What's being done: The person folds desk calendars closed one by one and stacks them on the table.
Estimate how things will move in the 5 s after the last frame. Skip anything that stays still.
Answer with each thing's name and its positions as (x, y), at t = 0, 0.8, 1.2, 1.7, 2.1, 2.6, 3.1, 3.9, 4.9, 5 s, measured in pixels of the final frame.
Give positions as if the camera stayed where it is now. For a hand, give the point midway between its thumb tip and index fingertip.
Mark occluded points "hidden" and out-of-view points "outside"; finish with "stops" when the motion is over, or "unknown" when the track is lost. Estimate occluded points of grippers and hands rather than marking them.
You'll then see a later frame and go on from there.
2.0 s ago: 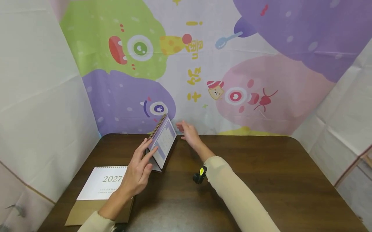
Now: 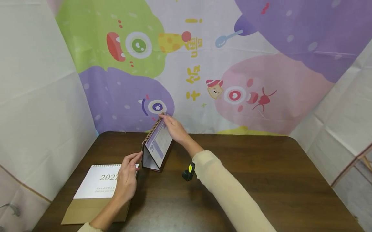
brown 2027 desk calendar: (158, 143) (157, 143) (157, 143) (157, 142) (157, 142) (159, 140) (163, 137) (165, 139) (160, 142) (159, 142)
left hand: (139, 154) (136, 152) (133, 148) (131, 142) (133, 141) (144, 142) (153, 147) (159, 157) (146, 157) (144, 157)
right hand: (161, 115) (161, 116) (161, 117) (161, 117) (163, 115) (172, 110) (186, 103) (185, 118) (174, 117) (173, 116)

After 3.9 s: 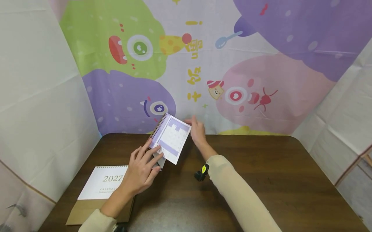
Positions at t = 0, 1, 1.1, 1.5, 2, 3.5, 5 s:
brown 2027 desk calendar: (167, 140) (161, 143) (161, 143) (161, 143) (160, 144) (159, 142) (159, 140)
left hand: (161, 157) (148, 157) (145, 157) (138, 157) (141, 157) (134, 150) (139, 143)
right hand: (187, 119) (176, 118) (174, 117) (169, 114) (163, 117) (162, 120) (166, 116)

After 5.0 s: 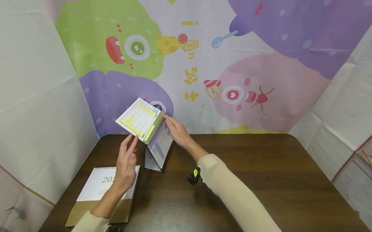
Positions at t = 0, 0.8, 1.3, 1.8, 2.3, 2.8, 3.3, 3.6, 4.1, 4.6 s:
brown 2027 desk calendar: (157, 139) (158, 137) (164, 134) (167, 134) (167, 137) (161, 140) stops
left hand: (137, 142) (145, 141) (152, 147) (156, 149) (159, 157) (159, 159) (147, 146) (141, 147) (142, 150) (140, 150)
right hand: (164, 116) (177, 104) (185, 101) (188, 110) (187, 120) (186, 125) (182, 122) (176, 118) (169, 114) (168, 113)

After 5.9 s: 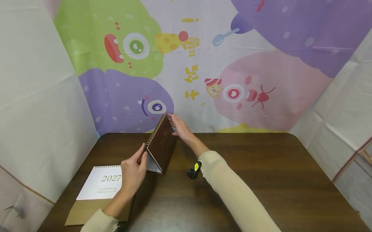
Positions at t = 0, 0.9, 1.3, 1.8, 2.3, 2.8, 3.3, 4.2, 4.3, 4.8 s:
brown 2027 desk calendar: (162, 144) (162, 143) (161, 143) (161, 143) (161, 143) (164, 142) (166, 141) stops
left hand: (146, 146) (141, 143) (138, 140) (134, 142) (140, 144) (142, 141) (143, 135) (142, 132) (142, 132) (145, 133)
right hand: (169, 114) (177, 117) (180, 119) (180, 118) (179, 118) (182, 119) (186, 121) (188, 122) (187, 123) (190, 123)

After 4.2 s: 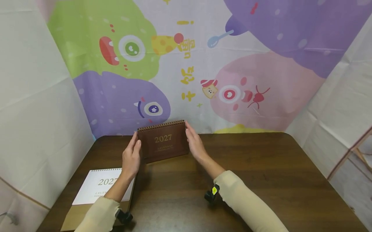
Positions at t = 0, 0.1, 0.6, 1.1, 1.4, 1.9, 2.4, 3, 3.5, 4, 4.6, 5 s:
brown 2027 desk calendar: (163, 141) (164, 141) (165, 141) (174, 140) (179, 140) (188, 141) (190, 141) (190, 141) (190, 141) (191, 142) (192, 144) (192, 146)
left hand: (138, 134) (138, 134) (141, 135) (150, 134) (155, 134) (163, 134) (165, 134) (165, 136) (166, 135) (166, 135) (165, 133) (164, 132)
right hand: (184, 123) (184, 124) (187, 124) (195, 123) (201, 125) (209, 125) (211, 125) (212, 126) (211, 127) (213, 127) stops

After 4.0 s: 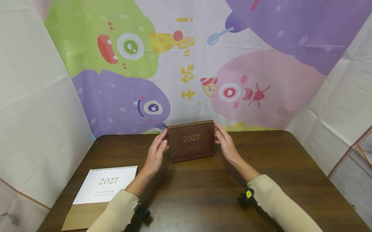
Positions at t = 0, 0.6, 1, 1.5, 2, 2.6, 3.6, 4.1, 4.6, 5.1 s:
brown 2027 desk calendar: (191, 141) (192, 143) (192, 145) (193, 148) (194, 157) (195, 170) (194, 182) stops
left hand: (166, 134) (165, 132) (164, 131) (164, 133) (166, 138) (167, 147) (168, 157) (168, 155) (178, 158) (185, 172)
right hand: (213, 126) (214, 125) (215, 126) (215, 128) (215, 133) (214, 143) (211, 153) (212, 152) (201, 160) (191, 175)

